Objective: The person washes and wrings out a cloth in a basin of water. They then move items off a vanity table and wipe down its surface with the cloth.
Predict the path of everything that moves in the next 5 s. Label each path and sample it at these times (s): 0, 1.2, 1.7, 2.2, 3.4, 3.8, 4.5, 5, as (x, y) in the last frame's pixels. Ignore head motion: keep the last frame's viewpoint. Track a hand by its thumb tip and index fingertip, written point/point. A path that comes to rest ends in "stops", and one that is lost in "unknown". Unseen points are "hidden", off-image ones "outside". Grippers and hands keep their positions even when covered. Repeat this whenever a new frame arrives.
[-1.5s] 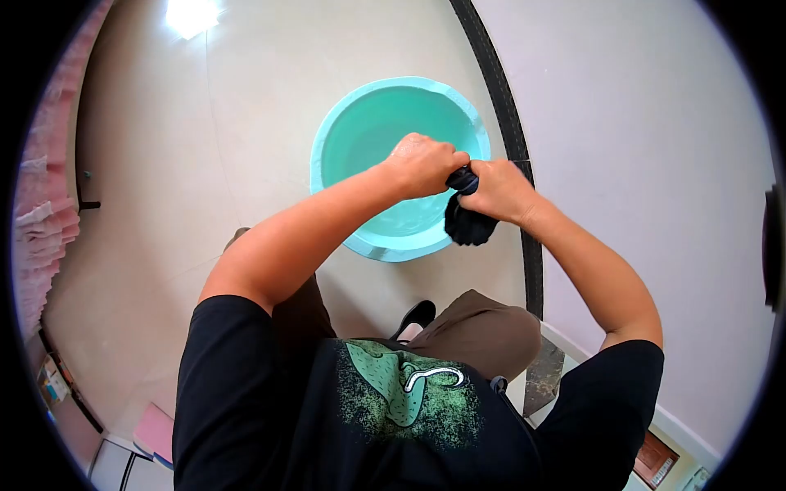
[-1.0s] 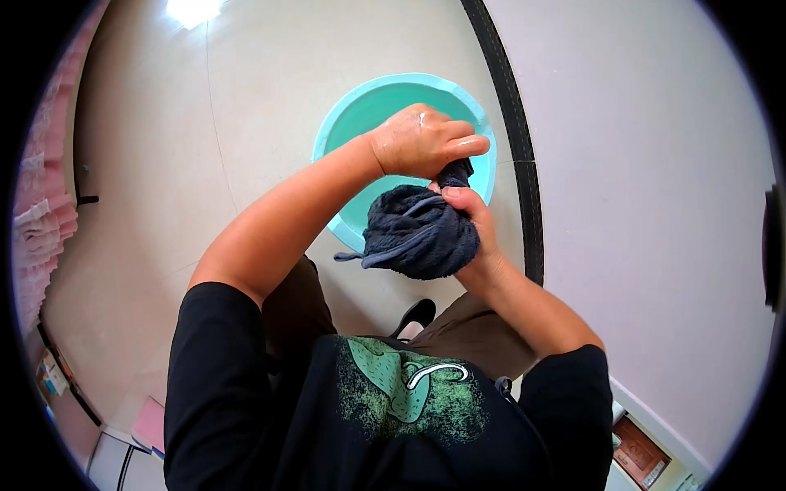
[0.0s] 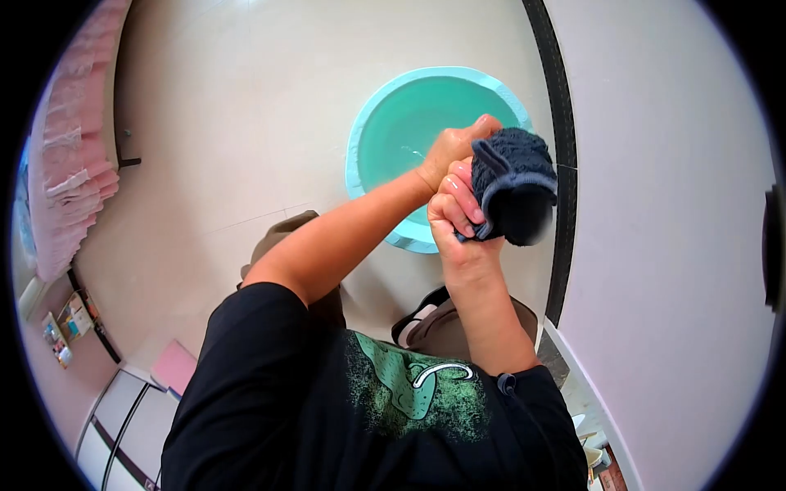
dark navy cloth: (512, 184) (477, 227) (276, 479) hidden hidden hidden hidden hidden
left hand: (496, 148)/(497, 135) (490, 188)/(477, 172) outside/(206, 450) unknown
right hand: (493, 168)/(484, 178) (503, 225)/(486, 203) (301, 466)/(287, 421) unknown

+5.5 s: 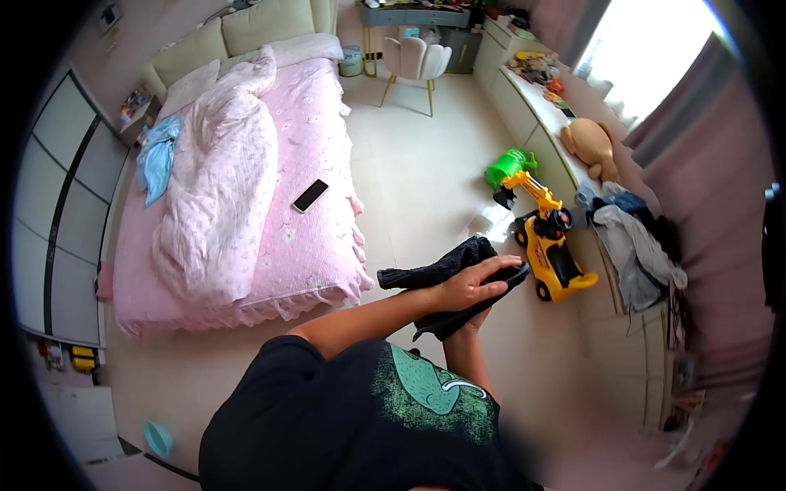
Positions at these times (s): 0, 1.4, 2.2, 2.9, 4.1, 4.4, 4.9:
dark navy cloth: (454, 276) (397, 22) (367, 6) outside (419, 1) (438, 7) (440, 13)
cream petal-back chair with gold legs: (415, 59) (415, 59) (415, 59) (414, 52) outside (433, 51) (430, 58)
left hand: (508, 282)/(523, 259) (403, 27)/(407, 27) (370, 6)/(374, 8) outside outside (434, 5)/(436, 7) (434, 9)/(437, 11)
right hand: (504, 284)/(495, 259) (407, 16)/(405, 18) (376, 3)/(376, 5) (393, 51)/(397, 49) (427, 6)/(425, 8) (439, 54)/(443, 58) (432, 61)/(439, 64)

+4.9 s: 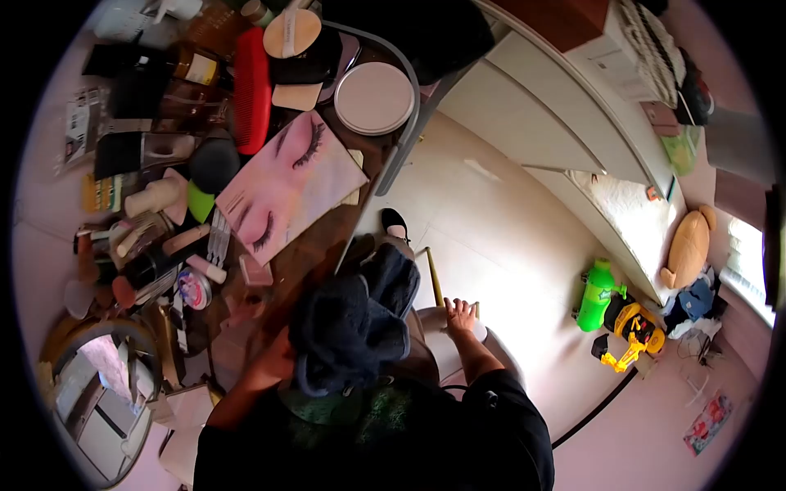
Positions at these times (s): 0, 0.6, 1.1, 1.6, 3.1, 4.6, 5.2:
dark navy cloth: (350, 325) (341, 313) (354, 297) (358, 363) (299, 375) (272, 404) (266, 389)
cream petal-back chair with gold legs: (448, 344) (465, 317) hidden hidden hidden hidden hidden
left hand: (318, 353)/(320, 324) (318, 323)/(323, 296) (344, 336)/(347, 306) (365, 389)/(345, 373) (303, 415)/(287, 388) (288, 421)/(267, 428) (247, 450)/(241, 455)
right hand: (444, 328)/(448, 297) (456, 291)/(457, 288) (460, 261)/(454, 246) (459, 247)/(444, 238) (436, 230)/(439, 230) (246, 405)/(218, 413) (258, 403)/(231, 399)

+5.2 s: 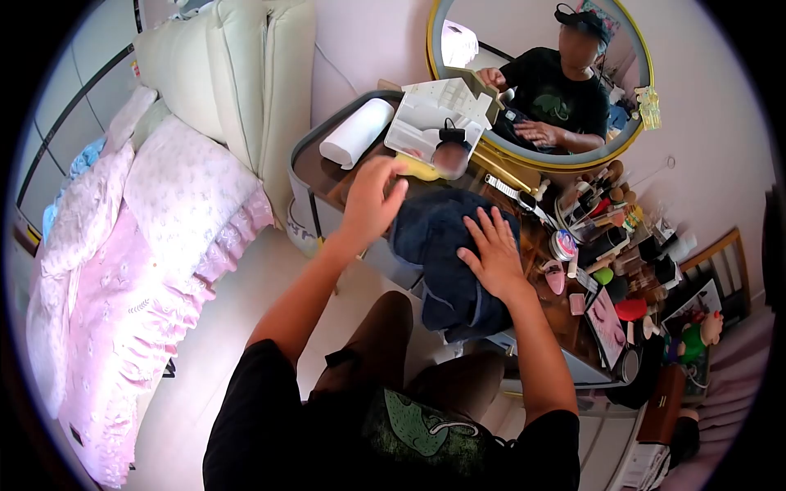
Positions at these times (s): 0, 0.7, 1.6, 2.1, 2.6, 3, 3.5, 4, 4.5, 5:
house-shaped mirror with yellow base: (437, 130) (441, 132) (437, 125) (428, 99) (428, 105) (425, 105) (430, 109) (465, 139) (495, 159) (468, 163)
left hand: (403, 177)/(405, 163) (401, 117)/(395, 101) (400, 116)/(404, 110) (392, 105)/(399, 102) (389, 109)/(399, 101) (386, 107)/(394, 96) (390, 112)/(393, 103) (425, 137)/(427, 128) (455, 153)/(458, 140) (416, 168)/(420, 149)
right hand: (458, 245)/(466, 212) (477, 235)/(487, 209) (478, 236)/(488, 210) (463, 252)/(471, 217) (471, 228)/(470, 203) (439, 167)/(445, 146) (434, 170)/(447, 149) (472, 192)/(491, 162) (521, 204)/(518, 192) (507, 202)/(498, 185)

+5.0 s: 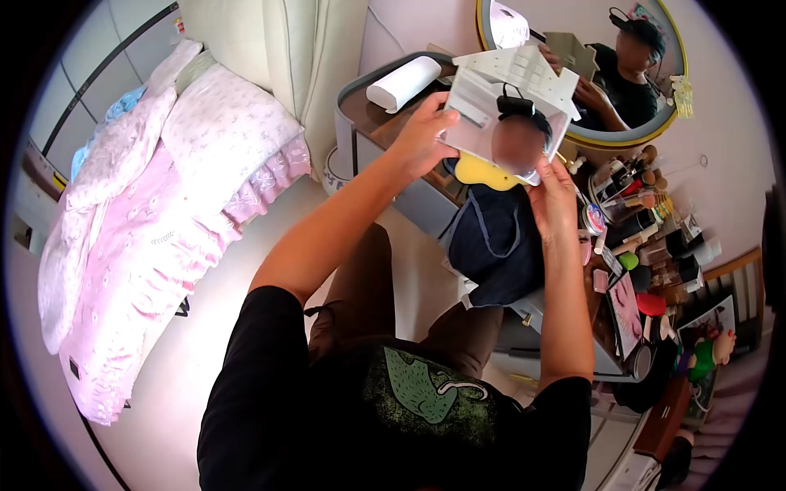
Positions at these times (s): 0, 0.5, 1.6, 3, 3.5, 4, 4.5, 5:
dark navy cloth: (494, 243) (494, 243) (494, 243) (494, 243) (494, 243) (494, 243) (507, 202) (496, 201)
house-shaped mirror with yellow base: (507, 118) (470, 78) (305, 62) (210, 107) stops
white tissue roll: (404, 83) (404, 83) (404, 83) (399, 73) (381, 46) (238, 72) (252, 85) (252, 85)
left hand: (458, 109)/(463, 96) (425, 73)/(426, 63) (256, 85)/(256, 80) (389, 81)/(388, 58) (346, 59)/(350, 42) (247, 81)/(233, 78) (340, 62)/(349, 53) (444, 80)/(446, 79)
right hand: (542, 156)/(535, 142) (481, 399)/(477, 400) (483, 351)/(482, 351) (397, 213)/(395, 200) (415, 218)/(413, 215) (417, 220)/(414, 217) (490, 177)/(506, 153) (478, 182)/(491, 161)

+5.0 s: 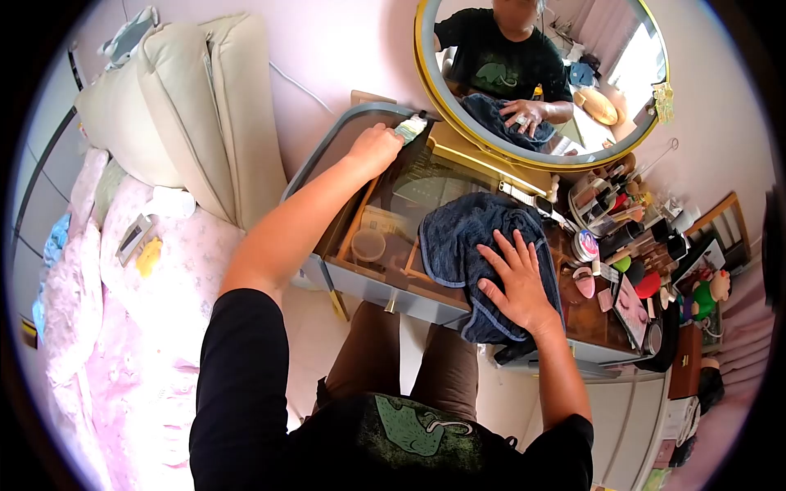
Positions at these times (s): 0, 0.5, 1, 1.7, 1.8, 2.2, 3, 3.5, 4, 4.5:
dark navy cloth: (485, 260) (419, 247) (405, 218) (420, 222) (431, 229) (428, 226) (396, 203) (395, 198) (399, 203) (396, 211)
mint green tube: (410, 128) (349, 85) (364, 97) (374, 154) (385, 169) (375, 167) (316, 130) (159, 232) stops
left hand: (390, 144)/(392, 140) (323, 99)/(331, 97) (330, 102)/(341, 100) (343, 131)/(349, 136) (356, 143)/(361, 150) (345, 150)/(354, 154) (287, 130)/(298, 131) (157, 246)/(154, 237) (174, 247)/(170, 239) (335, 191)/(344, 170)
right hand: (480, 279)/(484, 245) (402, 254)/(411, 212) (367, 162)/(383, 152) (372, 178)/(376, 149) (385, 194)/(389, 162) (410, 174)/(408, 142) (370, 167)/(371, 141) (370, 165)/(367, 148) (372, 165)/(368, 148) (378, 172)/(383, 148)

